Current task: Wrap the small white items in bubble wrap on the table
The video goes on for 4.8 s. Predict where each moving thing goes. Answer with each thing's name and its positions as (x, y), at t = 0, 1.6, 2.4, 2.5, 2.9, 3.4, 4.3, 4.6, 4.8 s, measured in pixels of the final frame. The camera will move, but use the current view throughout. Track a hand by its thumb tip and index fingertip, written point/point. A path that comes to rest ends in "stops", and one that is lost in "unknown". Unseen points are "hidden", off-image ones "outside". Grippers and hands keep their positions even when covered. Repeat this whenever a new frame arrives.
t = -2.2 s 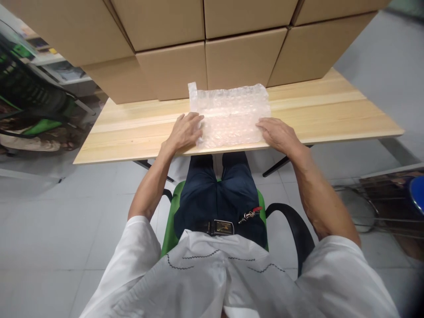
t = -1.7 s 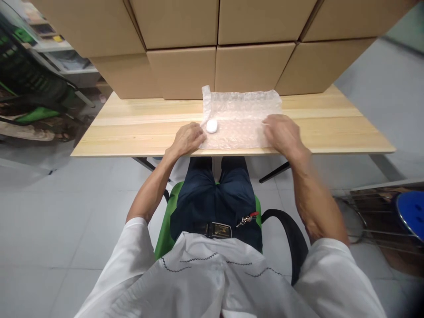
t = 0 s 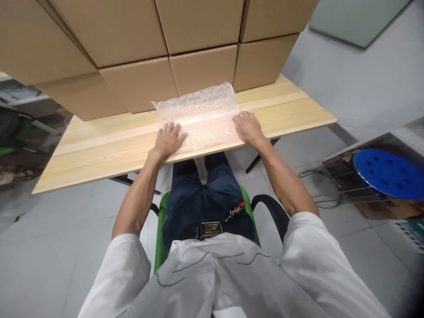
sheet of bubble wrap: (201, 118) (197, 123) (204, 123) (205, 119) (210, 118) (214, 118) (211, 117) (208, 119) (207, 121)
left hand: (184, 135)/(182, 129) (178, 135)/(181, 133) (183, 149)/(181, 134) (195, 176)/(197, 157) (182, 154)/(189, 150) (181, 149)/(187, 145) (202, 141)/(189, 119) (197, 147)/(181, 129) (193, 148)/(181, 136)
right hand: (238, 122)/(233, 121) (221, 140)/(218, 138) (194, 130)/(190, 127) (193, 130)/(194, 130) (204, 127)/(202, 124) (185, 140)/(178, 133) (198, 141)/(200, 129) (223, 129)/(224, 120) (234, 122)/(239, 118)

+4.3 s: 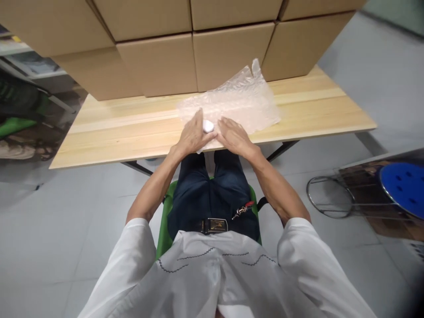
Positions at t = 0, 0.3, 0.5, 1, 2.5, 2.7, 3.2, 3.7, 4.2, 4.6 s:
sheet of bubble wrap: (230, 108) (226, 110) (224, 112) (224, 115) (228, 116) (228, 116) (225, 110) (230, 108) stops
small white rounded case: (208, 126) (208, 126) (208, 126) (208, 126) (202, 131) (203, 132) (216, 135) (216, 131) (213, 132) (220, 133)
left hand: (217, 133)/(206, 108) (210, 139)/(195, 118) (206, 140)/(195, 125) (196, 119)/(195, 113) (192, 151)/(196, 140) (192, 144)/(198, 142) (209, 138)/(213, 135) (218, 125)/(211, 127) (222, 126)/(218, 127) (217, 139)/(219, 128)
right hand: (213, 133)/(215, 120) (240, 122)/(242, 113) (254, 115)/(259, 111) (221, 106)/(219, 98) (202, 136)/(199, 126) (205, 135)/(200, 130) (214, 134)/(207, 128) (230, 119)/(228, 106) (216, 140)/(211, 135) (220, 138)/(218, 132)

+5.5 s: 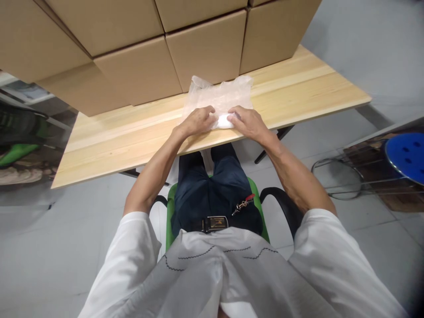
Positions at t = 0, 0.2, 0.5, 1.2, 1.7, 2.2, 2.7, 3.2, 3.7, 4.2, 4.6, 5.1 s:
sheet of bubble wrap: (219, 102) (221, 101) (220, 99) (215, 103) (215, 100) (217, 101) (215, 109) (216, 107) (216, 110) (216, 106) (215, 103) (206, 106)
left hand: (214, 117)/(215, 116) (208, 117)/(209, 109) (222, 125)/(224, 120) (217, 113)/(209, 114) (217, 117)/(215, 113) (218, 111)/(213, 113) (214, 103)/(212, 112) (215, 111)/(212, 108) (213, 97)/(212, 107) (214, 115)/(210, 103) (206, 105)/(210, 99) (200, 101)/(201, 96)
right hand: (225, 117)/(226, 114) (229, 114)/(228, 116) (230, 113)/(228, 115) (230, 109)/(231, 116) (222, 118)/(218, 116) (218, 113)/(217, 112) (217, 116)/(213, 111) (213, 106)/(217, 110) (214, 118)/(214, 106) (213, 114)/(219, 107) (212, 98)/(215, 98) (196, 101)/(202, 98)

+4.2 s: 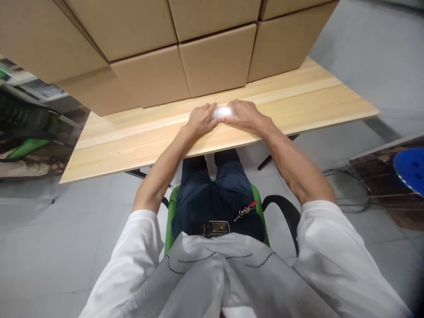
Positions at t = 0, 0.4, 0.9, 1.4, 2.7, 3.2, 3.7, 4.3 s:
sheet of bubble wrap: (223, 112) (222, 109) (213, 111) (213, 115) (206, 115) (205, 113) (203, 120) (203, 114)
left hand: (220, 121)/(216, 108) (213, 111)/(217, 104) (207, 106)/(208, 102) (203, 113)/(203, 104) (202, 108)/(200, 109) (203, 108)/(201, 112) (207, 102)/(205, 103) (205, 117)/(198, 102)
right hand: (219, 119)/(225, 113) (219, 104)/(222, 104) (204, 106)/(209, 104) (205, 115)/(209, 114) (196, 112)/(199, 103) (206, 115)/(205, 105) (196, 119)/(199, 108) (201, 129)/(207, 110)

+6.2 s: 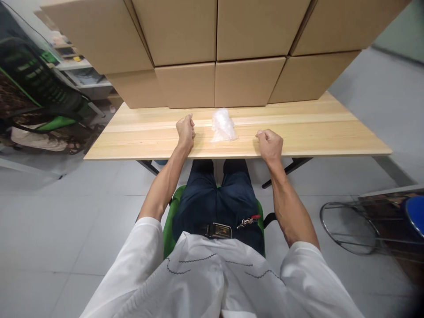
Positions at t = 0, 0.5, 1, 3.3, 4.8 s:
sheet of bubble wrap: (223, 125) (223, 125) (222, 122) (235, 126) (239, 123)
left hand: (191, 111)/(189, 125) (193, 111)/(190, 124) (203, 119)/(201, 130) (224, 122)/(220, 122) (215, 139)/(223, 131)

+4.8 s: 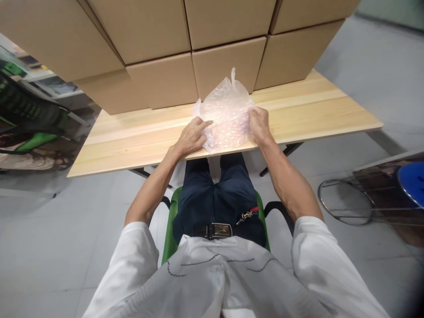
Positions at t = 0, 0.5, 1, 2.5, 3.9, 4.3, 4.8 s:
sheet of bubble wrap: (226, 117) (227, 111) (232, 111) (234, 109) (218, 113) (219, 116) (240, 114)
small white rounded case: hidden hidden (207, 129) (223, 122) (245, 117) (261, 112) (215, 128)
left hand: (203, 136)/(211, 127) (200, 137)/(204, 127) (192, 140)/(196, 139) (196, 143)/(202, 141) (178, 137)/(184, 136) (180, 139)/(185, 137) (204, 144)/(205, 144)
right hand: (246, 103)/(251, 115) (258, 100)/(261, 112) (272, 101)/(269, 107) (222, 125)/(223, 119) (241, 115)/(241, 115) (256, 108)/(255, 110) (212, 127)/(211, 129)

